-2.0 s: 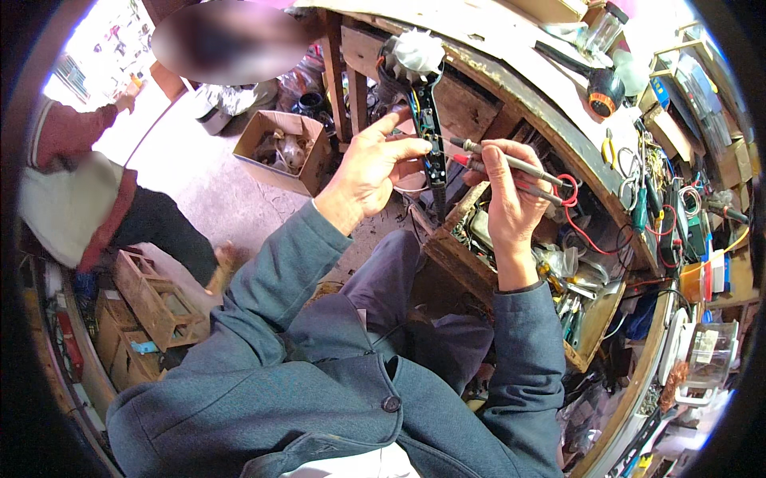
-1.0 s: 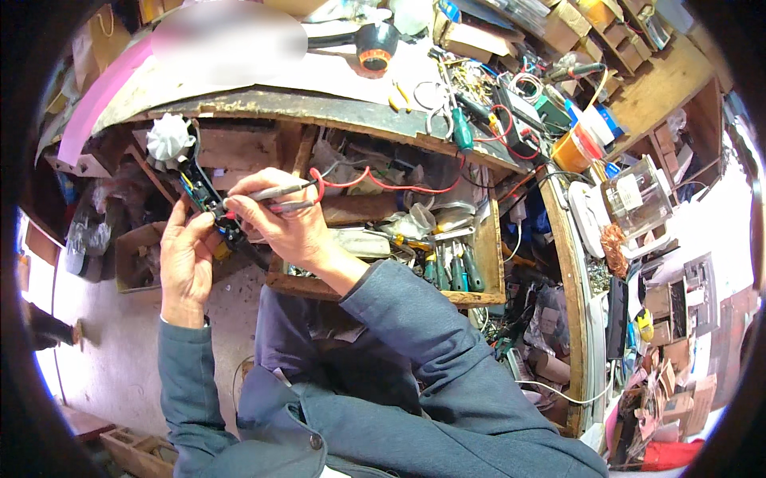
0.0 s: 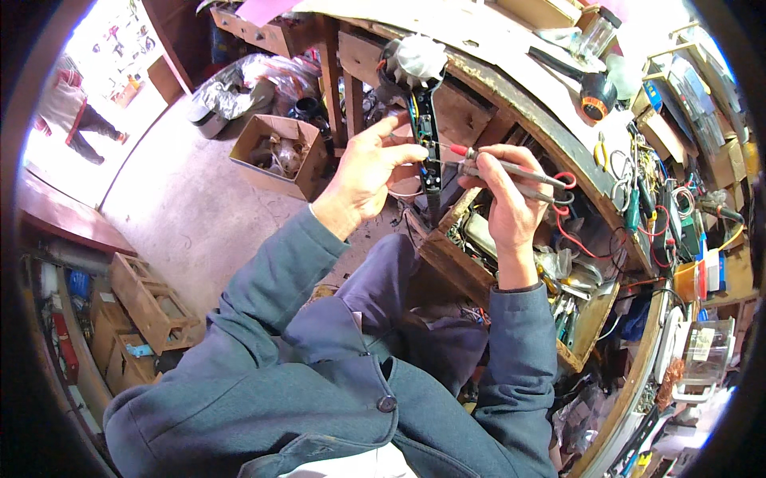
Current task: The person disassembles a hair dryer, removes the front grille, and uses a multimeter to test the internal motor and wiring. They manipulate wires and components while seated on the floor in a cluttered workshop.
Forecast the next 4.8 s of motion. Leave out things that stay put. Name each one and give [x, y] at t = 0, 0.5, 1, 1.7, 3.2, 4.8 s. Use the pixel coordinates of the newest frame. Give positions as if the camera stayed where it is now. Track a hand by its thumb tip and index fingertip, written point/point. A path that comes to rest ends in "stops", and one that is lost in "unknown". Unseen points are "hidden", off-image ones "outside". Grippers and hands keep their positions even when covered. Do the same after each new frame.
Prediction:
opened black hair dryer with white fan: [421, 115] [425, 115] [411, 116] [405, 115] [418, 122] [394, 125]
pair of red and black multimeter probes: [507, 176] [504, 176] [494, 183] [490, 178] [490, 182] [488, 170]
left hand: [422, 149]/[422, 120] [424, 148]/[425, 119] [416, 151]/[414, 121] [406, 149]/[405, 116] [415, 161]/[414, 129] [397, 161]/[401, 133]
right hand: [486, 157]/[485, 150] [470, 158]/[474, 153] [461, 160]/[464, 158] [454, 160]/[459, 162] [456, 162]/[457, 160] [481, 150]/[474, 163]

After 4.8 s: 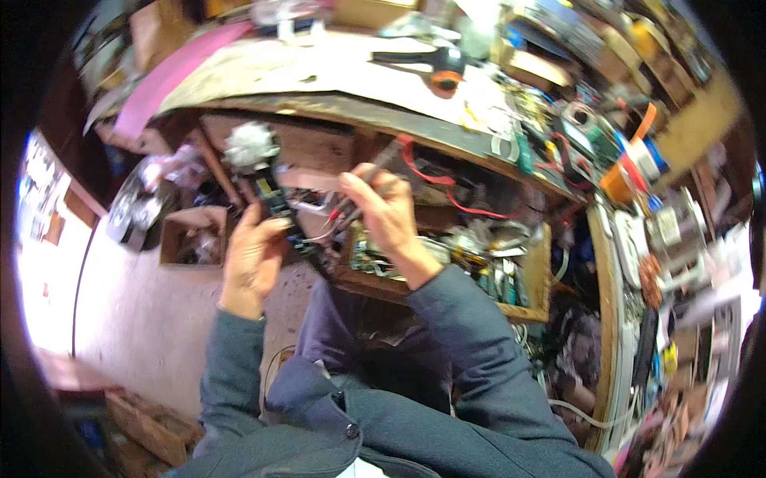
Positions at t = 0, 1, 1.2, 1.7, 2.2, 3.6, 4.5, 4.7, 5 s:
opened black hair dryer with white fan: [268, 191] [316, 160] [315, 158] [317, 161] [311, 161] [340, 206] [337, 207] [337, 205] [329, 207]
pair of red and black multimeter probes: [359, 195] [351, 196] [349, 194] [349, 197] [351, 196] [378, 180] [377, 192] [374, 195] [370, 192]
left hand: [282, 221]/[278, 194] [320, 200]/[317, 161] [319, 202]/[315, 162] [316, 202]/[311, 159] [313, 203]/[309, 163] [333, 227]/[337, 217] [337, 228]/[335, 218] [328, 233]/[329, 223] [322, 232]/[329, 218]
right hand: [345, 180]/[345, 194] [330, 200]/[324, 192] [328, 198]/[325, 195] [325, 203]/[323, 199] [326, 203]/[323, 197] [360, 167]/[361, 177] [357, 184]/[360, 190] [352, 187]/[357, 197] [345, 191]/[349, 200]

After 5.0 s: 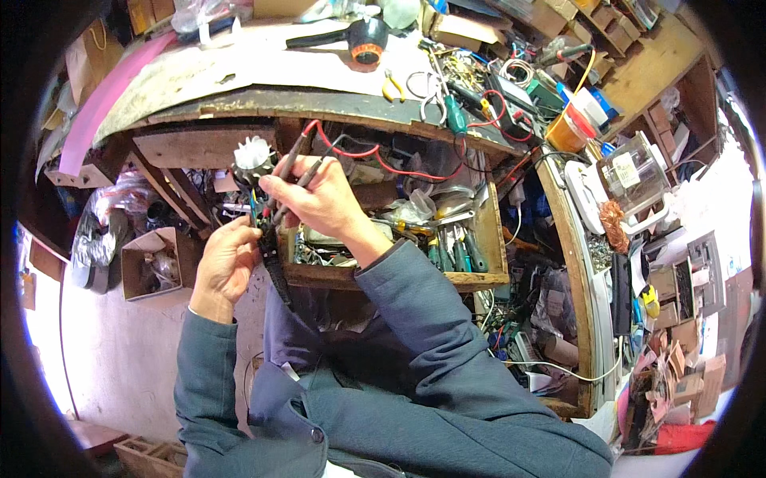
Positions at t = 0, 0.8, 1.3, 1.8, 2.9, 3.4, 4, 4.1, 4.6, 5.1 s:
opened black hair dryer with white fan: [259, 203] [245, 200] [219, 174] [274, 147] [261, 180] [261, 181] [259, 196] [258, 198] stops
pair of red and black multimeter probes: [291, 179] [286, 180] [323, 167] [320, 161] [306, 188] [305, 188] [302, 194] [302, 195] stops
left hand: [256, 230]/[262, 214] [249, 230]/[252, 211] [232, 216]/[228, 191] [273, 205]/[272, 172] [259, 215]/[255, 189] [271, 243]/[261, 195] [267, 255]/[258, 203] [266, 257]/[258, 203] [260, 254]/[256, 209] [274, 251]/[262, 210]
right hand: [265, 183]/[272, 191] [259, 187]/[265, 196] [311, 139]/[310, 160] [294, 166]/[292, 159] [269, 203]/[278, 194] [273, 202]/[281, 192] [272, 206]/[278, 195] [271, 208]/[277, 196] [269, 211]/[276, 198] [266, 215]/[273, 202]

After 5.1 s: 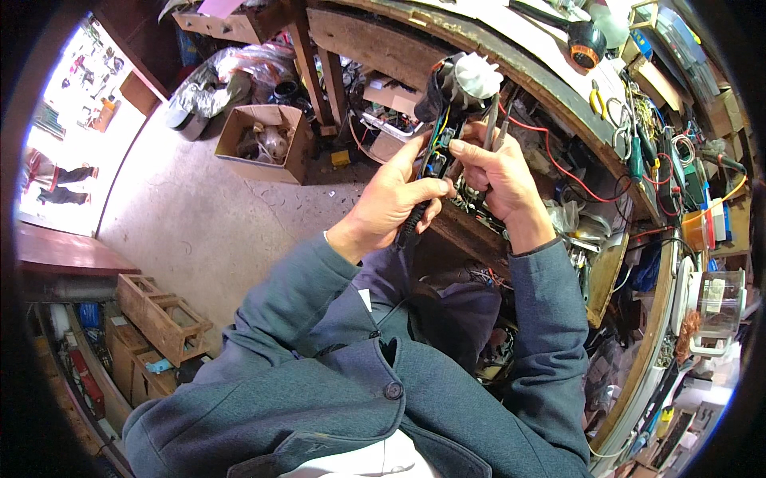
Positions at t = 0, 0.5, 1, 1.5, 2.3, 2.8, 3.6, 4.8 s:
opened black hair dryer with white fan: [446, 129] [440, 125] [416, 117] [418, 117] [412, 108] [418, 108] [375, 101] [414, 135]
pair of red and black multimeter probes: [491, 151] [492, 149] [515, 140] [498, 135] [501, 138] [503, 136] [522, 196] [511, 208]
left hand: [447, 184]/[444, 138] [447, 181]/[431, 127] [430, 169]/[410, 114] [432, 164]/[415, 112] [425, 160]/[410, 115] [429, 167]/[412, 118] [370, 143]/[377, 117] [401, 186]/[402, 141]
right hand: [453, 145]/[460, 137] [462, 136]/[461, 131] [536, 106]/[501, 115] [493, 120]/[482, 118] [465, 124]/[460, 127] [473, 123]/[464, 127] [515, 180]/[546, 182] [403, 163]/[405, 166]

